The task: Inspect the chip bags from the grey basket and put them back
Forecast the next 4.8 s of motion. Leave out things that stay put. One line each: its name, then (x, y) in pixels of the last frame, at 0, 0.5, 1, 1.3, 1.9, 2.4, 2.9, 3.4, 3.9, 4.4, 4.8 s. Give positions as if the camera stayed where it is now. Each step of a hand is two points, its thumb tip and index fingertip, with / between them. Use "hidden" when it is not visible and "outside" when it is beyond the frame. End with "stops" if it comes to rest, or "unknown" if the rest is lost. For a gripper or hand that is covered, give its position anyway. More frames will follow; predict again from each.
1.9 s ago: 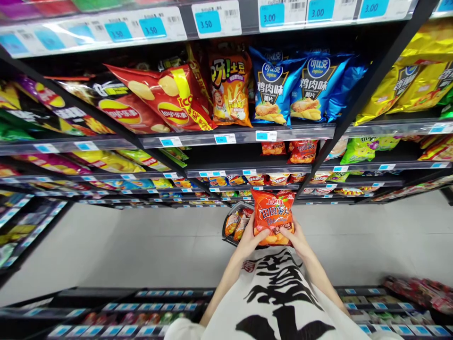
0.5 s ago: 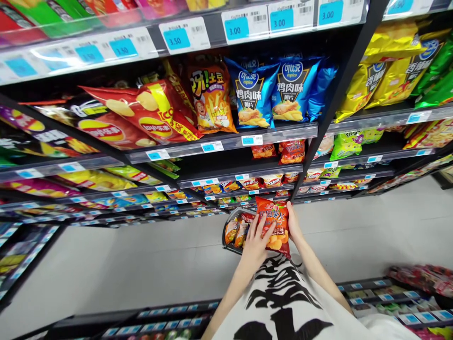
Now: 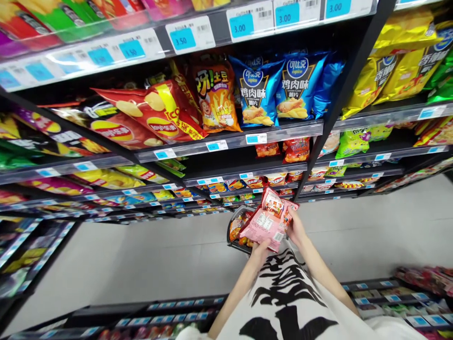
red chip bag: (270, 219) (276, 220) (274, 222) (274, 223) (275, 224) stops
left hand: (268, 237)/(263, 221) (262, 232)/(266, 223) (259, 229)/(263, 222) (260, 229)/(264, 222) (261, 231)/(264, 224) (261, 231)/(264, 225) (262, 231)/(265, 224) (256, 229)/(264, 221) stops
right hand: (287, 206)/(280, 206) (287, 205)/(286, 206) (285, 206)/(284, 207) (288, 204)/(286, 208) (292, 202)/(285, 207) (292, 203)/(286, 206) (294, 202)/(287, 206) stops

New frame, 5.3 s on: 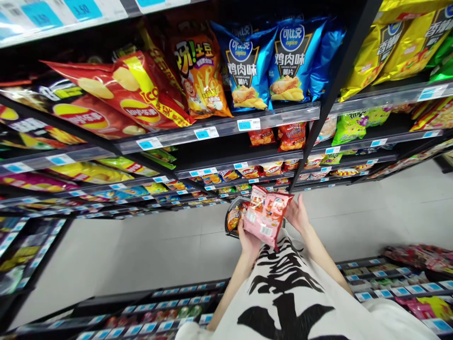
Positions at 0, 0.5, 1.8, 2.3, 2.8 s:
red chip bag: (266, 215) (257, 227) (261, 207) (266, 164) (263, 135)
left hand: (243, 218)/(250, 209) (259, 227)/(267, 225) (263, 223)/(248, 205) (248, 223)/(239, 210) (226, 240)/(222, 230)
right hand: (296, 192)/(281, 194) (265, 232)/(263, 212) unknown

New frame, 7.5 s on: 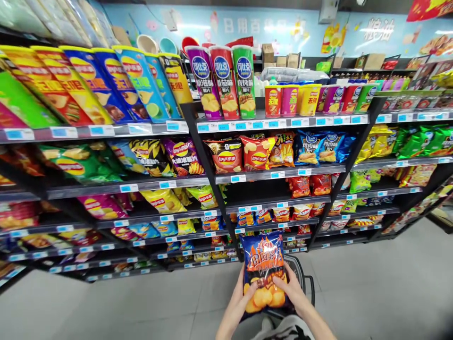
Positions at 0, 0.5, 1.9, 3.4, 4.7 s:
right hand: (274, 277)/(275, 261) (277, 266)/(276, 255) (284, 259)/(279, 258) (284, 259)/(278, 259) (272, 296)/(275, 261)

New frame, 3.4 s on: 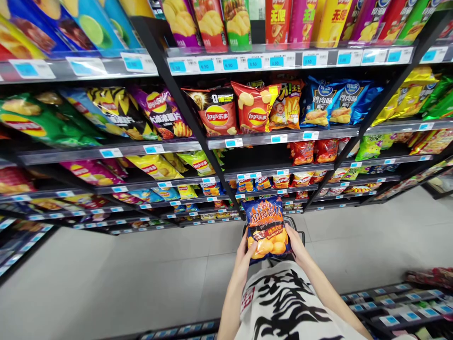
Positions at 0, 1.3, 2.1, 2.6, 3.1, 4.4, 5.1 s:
right hand: (284, 223)/(278, 223) (271, 253)/(275, 224) stops

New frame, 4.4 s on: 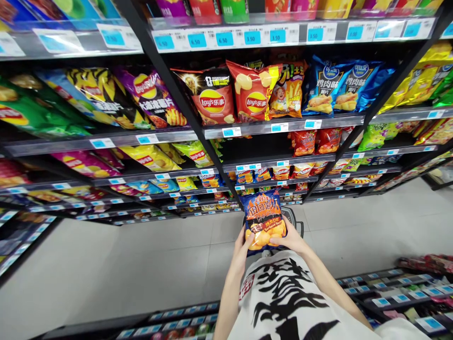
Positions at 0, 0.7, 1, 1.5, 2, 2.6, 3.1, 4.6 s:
dark blue chip bag: (264, 219) (264, 219) (265, 221) (285, 242) (276, 228) (270, 226) (272, 226) (277, 223)
left hand: (253, 232)/(250, 221) (253, 232)/(250, 220) (251, 232)/(249, 223) (267, 246)/(273, 247) (271, 254)/(259, 232) (246, 237)/(249, 230) (251, 234)/(256, 226) (259, 236)/(259, 229)
right hand: (270, 241)/(274, 215) (271, 241)/(274, 215) (281, 223)/(278, 212) unknown

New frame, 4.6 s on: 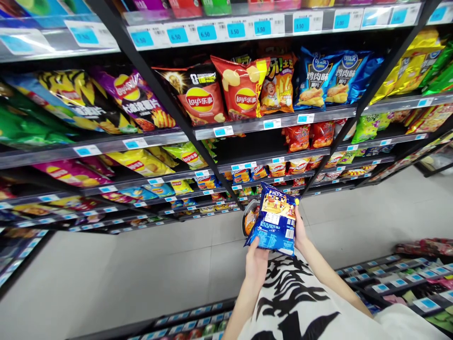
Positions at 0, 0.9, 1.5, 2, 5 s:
left hand: (258, 235)/(258, 228) (257, 234)/(259, 229) (258, 233)/(259, 229) (257, 233)/(258, 227) (284, 261)/(300, 255)

